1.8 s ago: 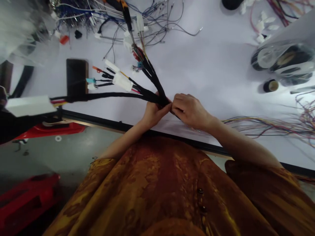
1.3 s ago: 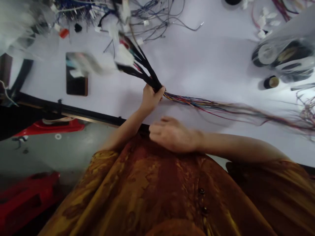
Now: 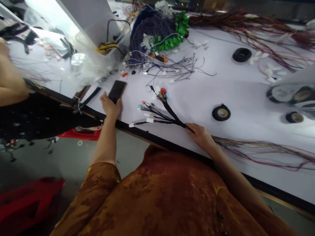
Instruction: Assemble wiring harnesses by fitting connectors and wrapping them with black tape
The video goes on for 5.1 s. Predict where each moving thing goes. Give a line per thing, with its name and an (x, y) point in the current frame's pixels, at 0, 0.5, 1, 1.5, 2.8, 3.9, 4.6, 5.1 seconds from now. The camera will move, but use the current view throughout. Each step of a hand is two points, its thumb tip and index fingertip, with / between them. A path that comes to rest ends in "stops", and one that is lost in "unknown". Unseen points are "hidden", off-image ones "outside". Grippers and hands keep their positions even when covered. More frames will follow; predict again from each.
wiring harness with black-taped branches: (186, 127) (187, 127) (180, 122) (188, 123) (187, 122) (194, 127) (190, 124) (194, 126)
small black tape roll: (294, 117) (294, 117) (294, 117) (269, 109) (191, 132) (197, 123) (199, 119) (201, 136)
right hand: (186, 129)/(182, 125) (188, 132)/(187, 127) (310, 154)/outside (263, 115)/(263, 117) (191, 136)/(188, 140) (200, 134)/(199, 129) (205, 132)/(200, 127) (200, 140)/(197, 140)

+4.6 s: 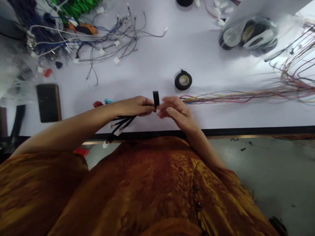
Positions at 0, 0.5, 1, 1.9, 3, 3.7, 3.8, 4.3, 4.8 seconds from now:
wiring harness with black-taped branches: (154, 107) (159, 107) (166, 108) (179, 113) (189, 111) (201, 109) (208, 109) (208, 109) (197, 108)
small black tape roll: (156, 99) (169, 114) (170, 100) (182, 103) (202, 120) (209, 98) (216, 99) (210, 102) (217, 104)
left hand: (156, 110)/(154, 115) (161, 111)/(158, 116) (164, 115)/(165, 117) (184, 113)/(179, 122) (192, 113)/(186, 119) (209, 114)/(202, 118) (216, 113)/(205, 119) (215, 113)/(203, 117) (203, 113)/(196, 118)
right hand: (166, 111)/(162, 106) (168, 119)/(167, 119) (178, 114)/(175, 110) (184, 119)/(181, 118) (200, 124)/(198, 128) (207, 117)/(203, 110) (206, 113)/(201, 106) (202, 112)/(197, 113) (219, 110)/(207, 107)

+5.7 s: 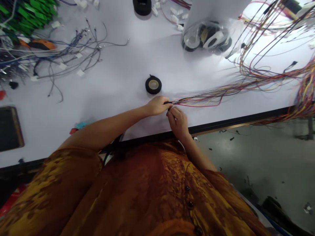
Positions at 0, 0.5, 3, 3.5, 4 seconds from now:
wiring harness with black-taped branches: (168, 103) (163, 98) hidden hidden hidden
small black tape roll: (169, 111) (184, 67) (178, 65) stops
left hand: (171, 103)/(167, 107) (168, 96)/(165, 104) unknown
right hand: (166, 114)/(168, 121) (175, 72)/(182, 63) unknown

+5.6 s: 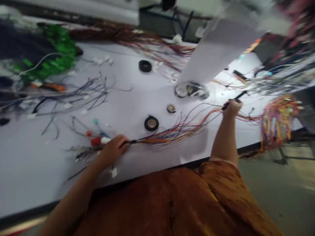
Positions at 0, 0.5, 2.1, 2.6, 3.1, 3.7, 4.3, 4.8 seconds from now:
untaped multicolored wire bundle: (140, 141) (139, 139) (141, 141) (141, 140) (142, 136) (138, 134) (140, 132) (133, 128)
black tape binding: (133, 142) (133, 142) (133, 142) (133, 142) (132, 139) (132, 138) (130, 136) (114, 189)
long black strip: hidden (144, 137) (203, 105) (210, 117) hidden hidden hidden hidden
left hand: (129, 143)/(130, 145) (127, 141)/(128, 141) (127, 146)/(128, 147) (128, 144)/(129, 144) (127, 139)/(126, 140) (129, 131)/(125, 132) (127, 129)/(125, 130) (123, 126)/(121, 128)

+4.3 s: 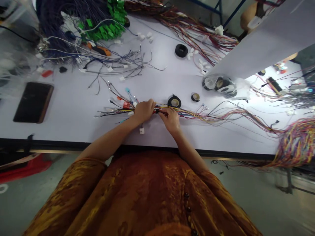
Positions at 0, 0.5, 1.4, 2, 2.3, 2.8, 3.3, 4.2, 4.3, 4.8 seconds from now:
untaped multicolored wire bundle: (165, 109) (160, 105) (160, 110) (161, 111) (165, 115) (163, 118) (162, 119) (168, 121) (172, 119) (170, 112)
black tape binding: (157, 110) (146, 140) hidden hidden hidden hidden hidden hidden hidden hidden
left hand: (155, 103)/(151, 105) (153, 100)/(149, 102) (152, 104)/(148, 104) (157, 110)/(150, 105) (151, 117)/(153, 111) (151, 130)/(155, 121) (152, 132)/(155, 124) (158, 123)/(161, 119) (159, 118)/(162, 115) (158, 123)/(163, 117)
right hand: (160, 113)/(160, 114) (152, 134)/(155, 136) unknown

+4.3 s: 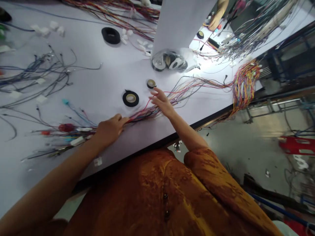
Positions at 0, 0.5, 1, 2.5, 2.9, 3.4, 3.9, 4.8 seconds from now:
untaped multicolored wire bundle: (137, 117) (132, 111) (127, 114) (124, 105) (125, 107) (124, 107) (124, 107) (128, 105)
thin red wires: hidden hidden hidden (149, 106) (141, 115) (135, 109) (142, 103) (140, 53)
left hand: (121, 123)/(124, 118) (124, 128)/(127, 119) (117, 129)/(123, 123) (118, 111)/(115, 106) (116, 116)/(114, 101) (106, 89)/(113, 93) (93, 80)/(99, 82) (115, 107)/(121, 101)
right hand: (154, 97)/(154, 88) (172, 116)/(171, 114) (156, 102)/(154, 104) (149, 106)/(150, 106) (144, 119)/(141, 117) (141, 117)/(140, 107) (151, 110)/(146, 106) (141, 38)/(138, 44)

